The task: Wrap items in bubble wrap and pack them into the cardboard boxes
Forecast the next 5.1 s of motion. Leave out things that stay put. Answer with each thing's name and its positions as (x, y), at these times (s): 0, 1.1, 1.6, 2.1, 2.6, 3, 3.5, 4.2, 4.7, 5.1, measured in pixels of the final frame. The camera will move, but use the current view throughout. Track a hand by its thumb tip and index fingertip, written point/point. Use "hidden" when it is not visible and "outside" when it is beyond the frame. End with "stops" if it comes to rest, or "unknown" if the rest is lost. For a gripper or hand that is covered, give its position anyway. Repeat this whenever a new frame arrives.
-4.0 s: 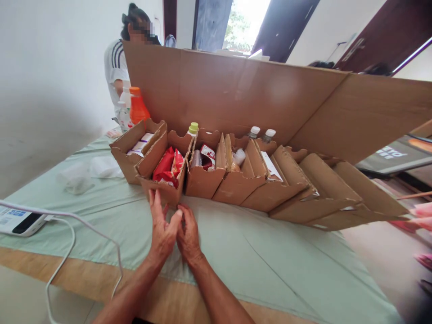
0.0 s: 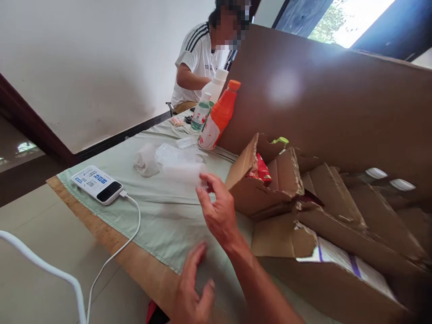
strip of bubble wrap: (184, 177) outside outside outside outside outside outside outside outside outside
left hand: (207, 278)/(203, 248) outside outside (236, 281)/(238, 265) outside/(253, 315) outside/(257, 321) outside (247, 303)/(250, 274) (256, 315)/(262, 305) (251, 312)/(255, 307)
right hand: (199, 187)/(197, 175) outside outside outside outside outside outside outside outside outside

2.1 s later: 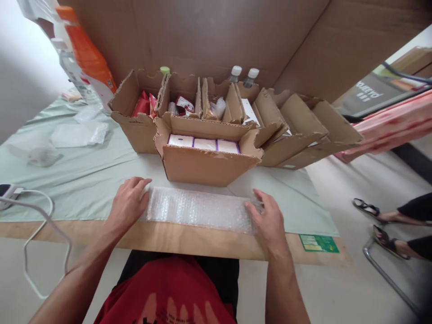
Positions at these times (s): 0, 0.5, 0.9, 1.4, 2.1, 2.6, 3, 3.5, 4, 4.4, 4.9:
strip of bubble wrap: (200, 209) (202, 208) (208, 210) (216, 217) (185, 205) (186, 205) (185, 204) (185, 209) (194, 220) stops
left hand: (146, 192)/(152, 184) (168, 215)/(174, 206) (168, 216)/(174, 207) (203, 234)/(211, 224) (164, 202)/(167, 185) (169, 204)/(176, 198) (171, 206)/(177, 202) (164, 197)/(164, 193) (174, 212)/(169, 195) (166, 210)/(167, 197) (175, 215)/(180, 212)
right hand: (250, 201)/(252, 193) (194, 217)/(191, 203) (261, 211)/(262, 205) (263, 213)/(266, 210) (201, 209)/(196, 204) (198, 212)/(193, 207) (182, 212)/(175, 208) (206, 203)/(208, 201) (221, 209)/(217, 201) (220, 207)/(222, 198) (212, 220)/(207, 215)

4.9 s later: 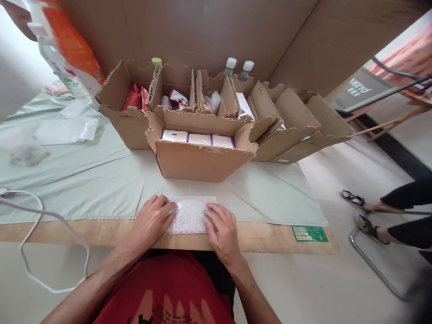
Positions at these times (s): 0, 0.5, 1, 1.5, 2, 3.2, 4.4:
cardboard box with white and purple tissue packs: (199, 148) (199, 148) (199, 148) (199, 148) (199, 148) (199, 148) (172, 186)
strip of bubble wrap: (190, 215) (192, 220) (198, 221) (191, 221) (212, 129) (203, 140) (171, 181)
left hand: (170, 211)/(175, 208) (169, 208)/(171, 189) (175, 219)/(174, 214) (169, 221)/(173, 208) (166, 161)/(168, 135) (200, 126)/(178, 145) (138, 203)/(122, 179)
right hand: (207, 215)/(202, 211) (212, 212)/(213, 209) (222, 214)/(225, 207) (216, 224)/(215, 212) (257, 177)/(253, 154) (222, 141)/(217, 149) (212, 207)/(232, 178)

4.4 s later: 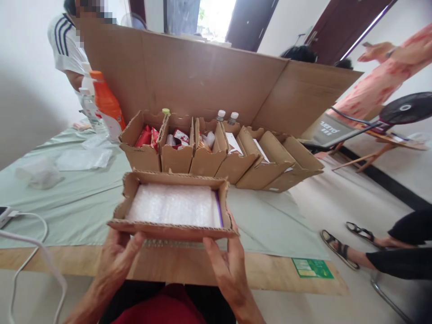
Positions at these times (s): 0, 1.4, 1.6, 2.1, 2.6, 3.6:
cardboard box with white and purple tissue packs: (174, 209) (64, 195) (71, 180) (113, 140) stops
strip of bubble wrap: (173, 205) (66, 187) (74, 177) (115, 131) stops
right hand: (208, 231)/(225, 204) (108, 175)/(115, 154) (112, 185)/(114, 167) (133, 201)/(126, 197) (130, 215)/(123, 204) (202, 268)/(193, 261)

